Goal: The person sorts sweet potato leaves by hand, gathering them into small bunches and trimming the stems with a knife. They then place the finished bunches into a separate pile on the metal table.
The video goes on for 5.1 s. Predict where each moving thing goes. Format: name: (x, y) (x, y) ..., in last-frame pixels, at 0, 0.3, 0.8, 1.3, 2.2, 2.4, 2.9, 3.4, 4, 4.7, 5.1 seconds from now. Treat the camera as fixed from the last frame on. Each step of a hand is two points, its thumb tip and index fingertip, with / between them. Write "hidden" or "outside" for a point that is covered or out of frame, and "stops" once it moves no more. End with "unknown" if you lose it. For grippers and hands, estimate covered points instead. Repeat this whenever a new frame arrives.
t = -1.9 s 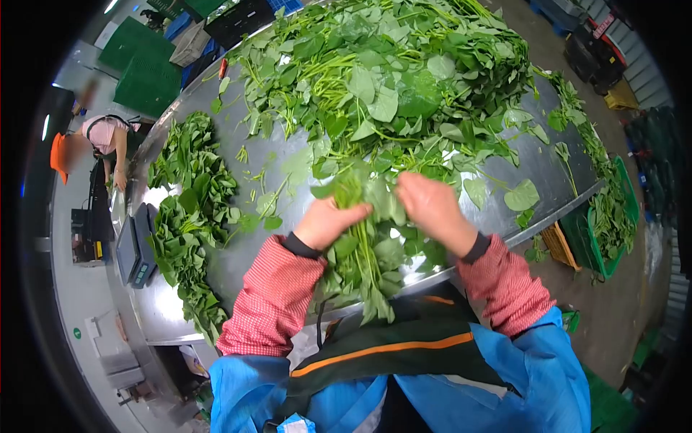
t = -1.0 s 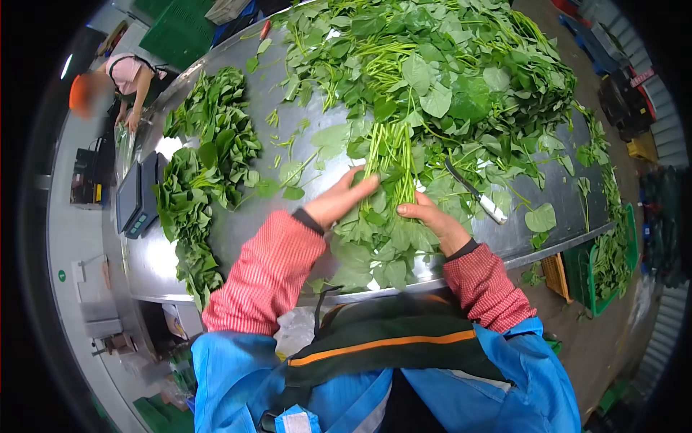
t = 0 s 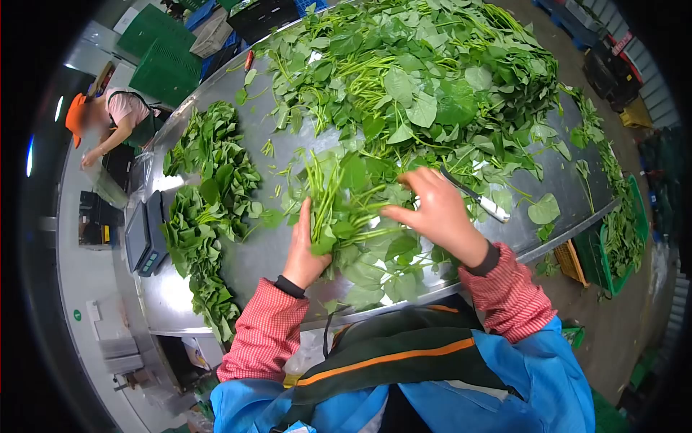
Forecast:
bunch of sweet potato leaves: (341, 214) (345, 227) (348, 235) (343, 231) (345, 248) (350, 245) (369, 248) (369, 247) (355, 252) (315, 248) (324, 262)
left hand: (330, 247)/(307, 196) (328, 266)/(313, 213) (335, 270)/(320, 221) (334, 271)/(318, 221) (320, 279)/(320, 240) (317, 276)/(330, 241) (325, 268)/(356, 245) (331, 272)/(352, 252) (331, 271)/(330, 246) (317, 278)/(319, 251) (328, 289)/(325, 258)
right hand: (388, 209)/(404, 185) (392, 193)/(399, 187) (360, 226)/(356, 195) (365, 211)/(361, 209) (460, 146)/(452, 150) (446, 198)/(457, 183) (402, 212)/(406, 211) (460, 150)/(463, 151) (389, 187)/(390, 184) (345, 223)/(353, 213) (373, 182)/(373, 184)

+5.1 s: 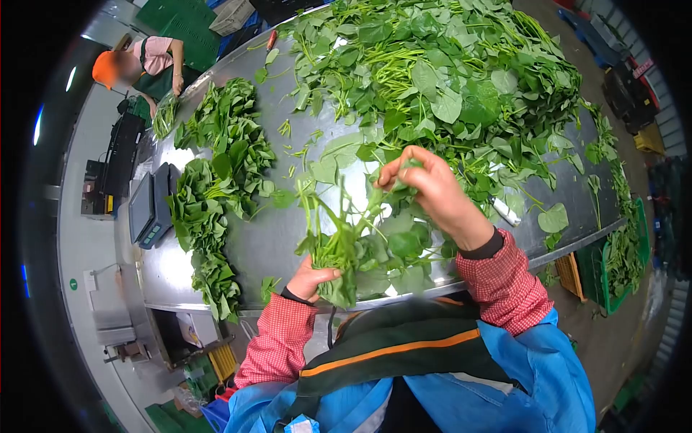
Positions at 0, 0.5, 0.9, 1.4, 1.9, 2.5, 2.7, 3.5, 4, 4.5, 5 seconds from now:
bunch of sweet potato leaves: (335, 247) (348, 249) (338, 249) (335, 234) (381, 225) (316, 216) (329, 241) (320, 235) (310, 239) (305, 239) (305, 263)
left hand: (336, 274)/(336, 243) (341, 275)/(342, 247) (330, 272)/(331, 242) (325, 264)/(341, 233) (375, 267)/(364, 231) (296, 231)/(340, 232) (318, 252)/(349, 251) (351, 274)/(354, 259) (334, 267)/(340, 255) (333, 267)/(338, 258) (302, 318)/(313, 298)
right hand: (400, 169)/(399, 171) (424, 179)/(435, 168) (500, 149)/(497, 175) (397, 211)/(373, 195) (355, 187)/(350, 180) (323, 269)/(307, 250) (341, 299)/(336, 269) (345, 266)/(360, 262) (340, 268)/(343, 264) (377, 212)/(376, 219) (311, 299)/(264, 278)

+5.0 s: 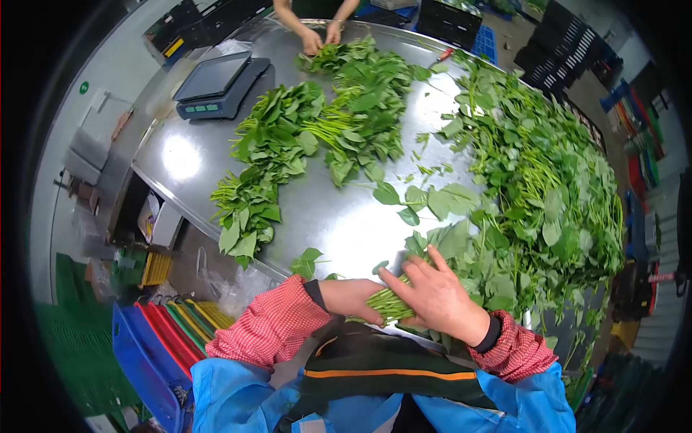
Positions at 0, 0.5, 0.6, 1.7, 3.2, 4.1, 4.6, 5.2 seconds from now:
bunch of sweet potato leaves: (427, 281) (376, 205) (361, 187) hidden hidden hidden hidden hidden
bunch of sweet potato leaves: hidden hidden hidden (630, 224) (659, 240) (622, 253) (618, 243) (618, 251)
left hand: (380, 325)/(395, 311) (366, 216)/(373, 201) (381, 205)/(381, 193) (430, 276)/(430, 273) (482, 289)/(479, 284) (488, 289)/(489, 283) (562, 276)/(566, 266) (608, 255)/(605, 254)
right hand: (408, 314)/(389, 272) (366, 218)/(356, 178) (345, 197)/(337, 157) (620, 227)/(628, 232) (656, 241)/(660, 241) (622, 250)/(625, 242) (618, 251)/(625, 243) (604, 274)/(616, 263)

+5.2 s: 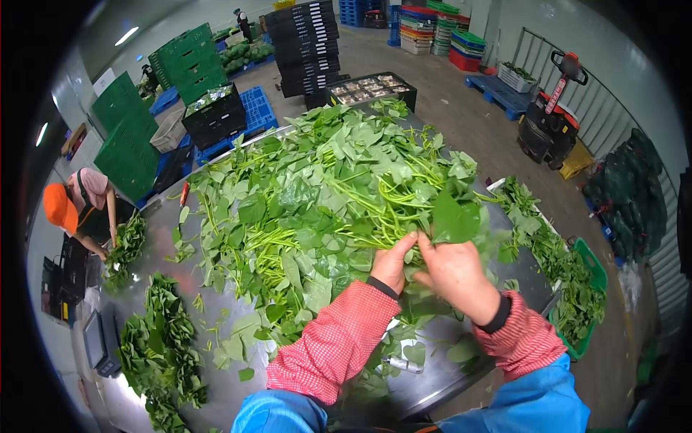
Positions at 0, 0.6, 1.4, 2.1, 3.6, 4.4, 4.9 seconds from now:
bunch of sweet potato leaves: (422, 214) (402, 230) (428, 203) (445, 213) (444, 308) (291, 419) (255, 411)
left hand: (412, 234)/(415, 229) (422, 241)/(423, 236) (457, 258)/(412, 217) (441, 238)/(436, 223) (358, 287)/(361, 278) (315, 429)/(303, 382) (260, 409)/(259, 391)
right hand: (421, 268)/(424, 240) (331, 65)/(330, 77) (419, 201)/(432, 169) (444, 209)/(460, 174) (416, 352)/(412, 337) (265, 408)/(273, 385) (392, 369)/(411, 360)

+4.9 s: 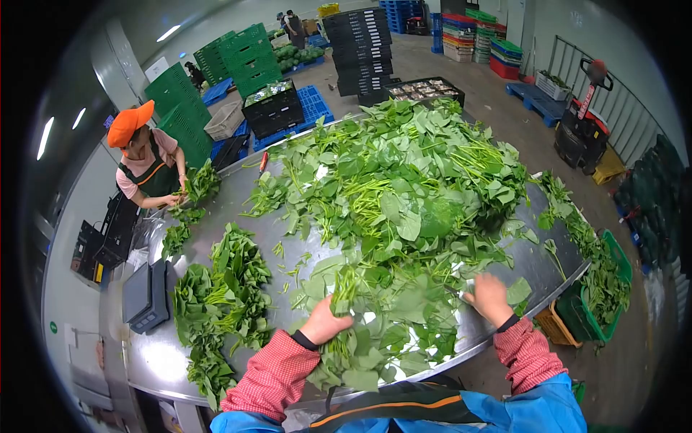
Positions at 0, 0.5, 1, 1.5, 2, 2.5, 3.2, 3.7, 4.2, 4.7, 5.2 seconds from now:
bunch of sweet potato leaves: (348, 323) (374, 326) (375, 328) (367, 337) (361, 332) (366, 310) (365, 296) (327, 310) (322, 318) (310, 321) (314, 319)
white-handled curved knife: (463, 296) (459, 289) (428, 294) (441, 294) (455, 287) (458, 297) stops
left hand: (355, 319)/(357, 301) (382, 327)/(382, 309) (382, 321)/(383, 307) (374, 321)/(372, 303) (366, 312)/(363, 296) (361, 271)/(360, 263) (375, 334)/(341, 297) (310, 339)/(309, 312) (303, 343)/(298, 316) (303, 346)/(297, 330) (303, 339)/(298, 323)
right hand: (465, 293)/(480, 284) (459, 300)/(462, 291) (433, 307)/(432, 293) (445, 300)/(448, 298) (453, 297)/(457, 289) (376, 332)/(365, 298) (368, 332)/(374, 332) (381, 361)/(381, 346) (361, 302)/(361, 296) (372, 289)/(365, 281) (352, 315)/(350, 316)

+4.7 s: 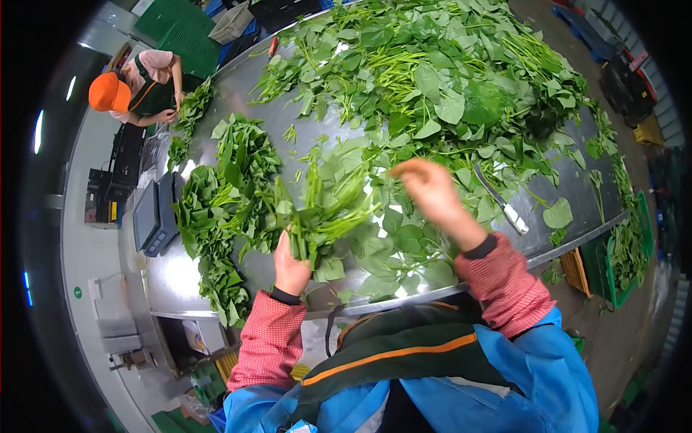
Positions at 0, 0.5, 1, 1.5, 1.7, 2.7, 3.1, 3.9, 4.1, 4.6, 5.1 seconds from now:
bunch of sweet potato leaves: (322, 216) (327, 214) (324, 229) (314, 243) (315, 239) (334, 259) (340, 264) (335, 254) (351, 249) (337, 233) (340, 237)
left hand: (313, 249)/(306, 229) (313, 240)/(306, 221) (325, 265)/(323, 245) (312, 276)/(313, 255) (314, 272)/(317, 249) (330, 291)/(332, 263) (328, 295)/(332, 263) (329, 286)/(333, 264) (350, 278)/(352, 259) (319, 259)/(316, 232) (324, 262)/(320, 236)
right hand: (402, 178)/(394, 167) (374, 210)/(371, 211) (366, 222)/(375, 200) (474, 163)/(470, 165) (414, 221)/(427, 187) (439, 146)/(434, 161) (403, 187)/(401, 191) (439, 162)/(449, 146) (377, 231)/(375, 210) (408, 181)/(410, 168) (420, 186)/(428, 185)

